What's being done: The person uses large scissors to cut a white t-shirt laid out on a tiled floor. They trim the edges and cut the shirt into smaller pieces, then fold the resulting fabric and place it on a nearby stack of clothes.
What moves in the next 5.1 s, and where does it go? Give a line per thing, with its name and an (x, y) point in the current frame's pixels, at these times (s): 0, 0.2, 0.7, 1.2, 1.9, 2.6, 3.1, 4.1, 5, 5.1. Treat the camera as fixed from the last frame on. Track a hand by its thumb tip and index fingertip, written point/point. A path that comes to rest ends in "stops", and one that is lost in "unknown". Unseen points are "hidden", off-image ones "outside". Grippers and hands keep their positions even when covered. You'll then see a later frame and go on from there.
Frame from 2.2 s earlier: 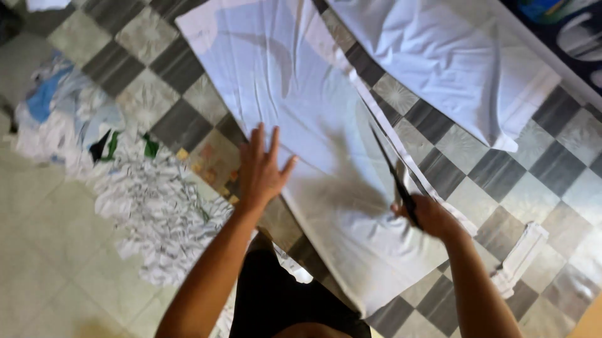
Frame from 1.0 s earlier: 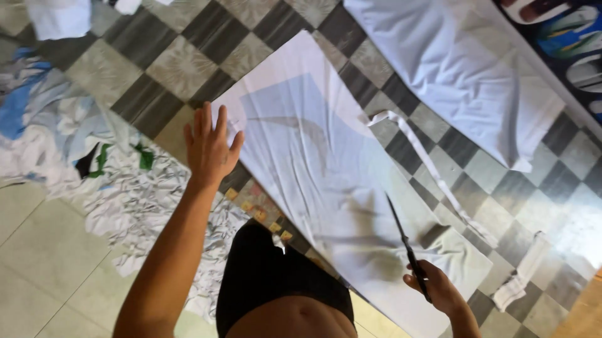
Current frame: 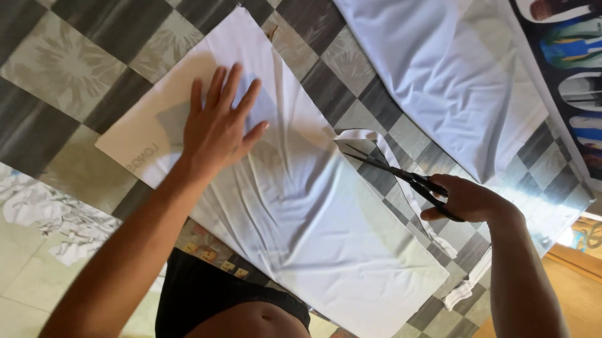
large black scissors: (409, 177) (406, 172) (403, 168) (398, 164) (388, 163) (380, 159) (379, 159) (372, 171) (359, 174) (355, 173)
left hand: (265, 122)/(257, 81) (260, 106)/(247, 59) (256, 106)/(243, 61) (255, 107)/(243, 61) (255, 105)/(240, 58) (255, 103)/(240, 59) (256, 104)/(241, 59) (260, 104)/(242, 57) (264, 112)/(239, 61) (261, 133)/(240, 81)
right hand: (423, 219)/(433, 202) (426, 213)/(426, 188) (429, 207)/(427, 185) (422, 201)/(422, 179) (409, 199)/(406, 171) (400, 195)/(396, 167) (398, 192)/(396, 169) (390, 208)/(383, 177) (370, 211)/(381, 195) (365, 210)/(372, 193)

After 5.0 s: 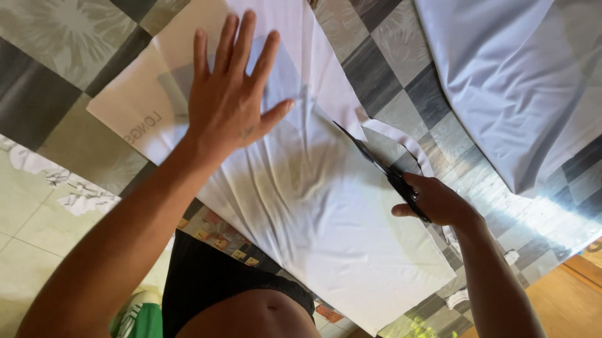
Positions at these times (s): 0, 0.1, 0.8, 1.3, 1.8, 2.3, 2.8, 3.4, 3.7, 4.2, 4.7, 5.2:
large black scissors: (388, 172) (383, 170) (374, 171) (384, 174) (376, 160) (375, 169) (362, 162) (352, 158) (345, 150) (340, 140) (330, 124) (316, 107)
left hand: (297, 99)/(275, 32) (290, 122)/(273, 58) (218, 152)/(170, 88) (215, 152)/(169, 88) (214, 153)/(169, 88) (215, 152)/(168, 87) (213, 151)/(168, 88) (211, 154)/(164, 88) stops
right hand: (394, 214)/(408, 198) (389, 213)/(398, 194) (378, 215)/(391, 198) (395, 221)/(394, 200) (375, 207)/(403, 191) (379, 210)/(392, 198) (365, 202)/(382, 196) (347, 194)/(368, 192) (342, 186)/(362, 187) (337, 179)/(360, 179) (328, 166)/(348, 165) (310, 147)/(338, 153)

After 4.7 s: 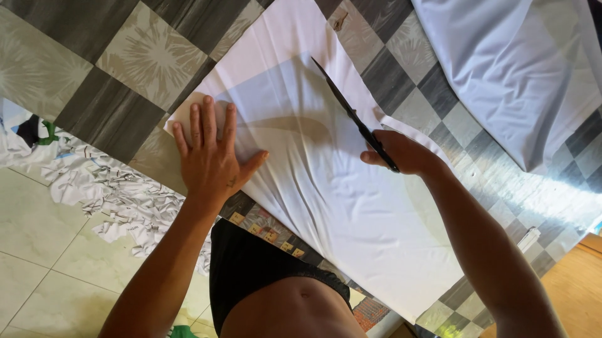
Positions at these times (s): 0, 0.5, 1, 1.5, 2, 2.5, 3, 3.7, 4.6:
large black scissors: (359, 122) (348, 108) (338, 97) (329, 79) (322, 65) (338, 59) (402, 132) (247, 204) (151, 224)
white shirt panel with gray swoosh: (331, 174) (331, 174) (331, 174) (331, 174) (331, 174) (331, 174) (363, 212) (347, 198) (347, 198)
left hand: (268, 153)/(230, 104) (268, 151)/(229, 104) (267, 152)/(229, 105) (267, 151)/(228, 106) (265, 152)/(230, 105) (263, 153)/(228, 108) (243, 167)/(226, 129) (275, 50)/(299, 36) (172, 132)/(187, 119)
right hand: (361, 158)/(379, 155) (347, 142)/(371, 145) (332, 132)/(365, 137) (323, 110)/(351, 121) (313, 94)/(339, 107) (321, 86)/(352, 100) (382, 151)/(391, 173) (224, 221)/(211, 235) (97, 256)/(106, 257)

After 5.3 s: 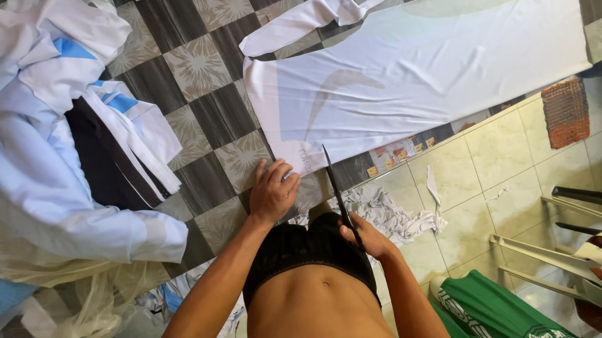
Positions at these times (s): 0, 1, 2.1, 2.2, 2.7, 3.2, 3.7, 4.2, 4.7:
large black scissors: (340, 201) (339, 196) (347, 191) (348, 190) (348, 184) (347, 180) (351, 175) (347, 171) (343, 164)
left hand: (299, 179)/(296, 176) (299, 178)/(295, 177) (297, 178)/(295, 177) (297, 179)/(294, 177) (320, 173)/(316, 167) (319, 175)/(315, 169) stops
right hand: (336, 226)/(338, 228) (335, 220)/(342, 226) (349, 223)/(362, 226) (350, 223)/(364, 225) (348, 209)/(360, 213) (347, 204)/(360, 208) (356, 200)/(370, 201) (356, 194)/(370, 196) (353, 189)/(370, 190)

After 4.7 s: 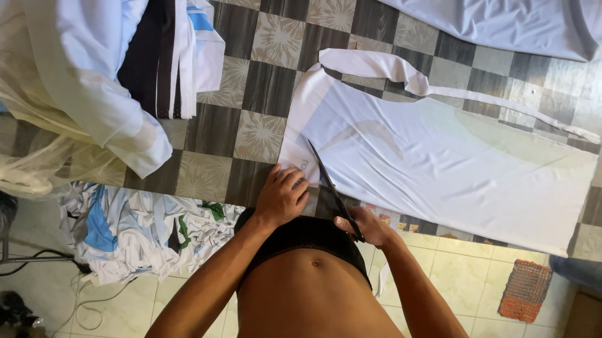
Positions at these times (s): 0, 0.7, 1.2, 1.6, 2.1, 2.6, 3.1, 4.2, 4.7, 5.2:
large black scissors: (337, 195) (342, 189) (344, 183) (342, 177) (343, 170) (340, 167) (331, 169) (273, 191) (272, 180) (272, 173)
left hand: (309, 191)/(308, 184) (308, 192)/(306, 183) (307, 193)/(305, 183) (307, 193)/(305, 184) (306, 193)/(304, 183) (306, 192)/(302, 183) (296, 192)/(292, 184) (283, 123)/(293, 108) stops
right hand: (331, 220)/(343, 231) (343, 217)/(358, 220) (349, 212)/(365, 213) (348, 208)/(365, 206) (350, 196)/(365, 193) (347, 192)/(364, 188) (335, 195)/(352, 197) (249, 200)/(254, 218) (245, 195)/(248, 213) (246, 182)/(246, 203)

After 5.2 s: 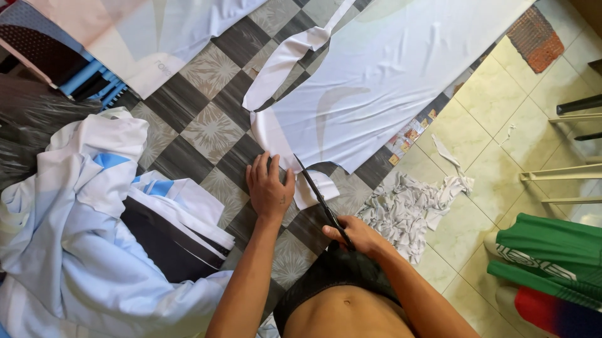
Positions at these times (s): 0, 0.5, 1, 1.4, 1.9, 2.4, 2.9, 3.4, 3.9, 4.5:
large black scissors: (325, 205) (319, 199) (314, 193) (308, 186) (304, 178) (300, 168) (297, 163) (298, 158) (344, 184) (292, 162)
long white fabric strip: (306, 40) (306, 40) (306, 40) (306, 40) (306, 40) (306, 40) (306, 40) (306, 40) (293, 49) (292, 54)
left hand: (289, 171)/(277, 156) (293, 173)/(280, 156) (294, 174)/(279, 156) (294, 175)/(279, 157) (294, 176)/(279, 157) (294, 176)/(279, 157) (292, 174)/(279, 157) (285, 172)/(279, 164) (209, 79)/(207, 75) (246, 130)/(238, 108)
right hand: (320, 230)/(337, 240) (315, 225)/(332, 234) (306, 216)/(325, 229) (299, 210)/(319, 221) (295, 203)/(313, 214) (289, 185)/(306, 199) (287, 179)/(300, 189) (291, 173)/(305, 187) (345, 197)/(348, 213) (280, 174)/(297, 189)

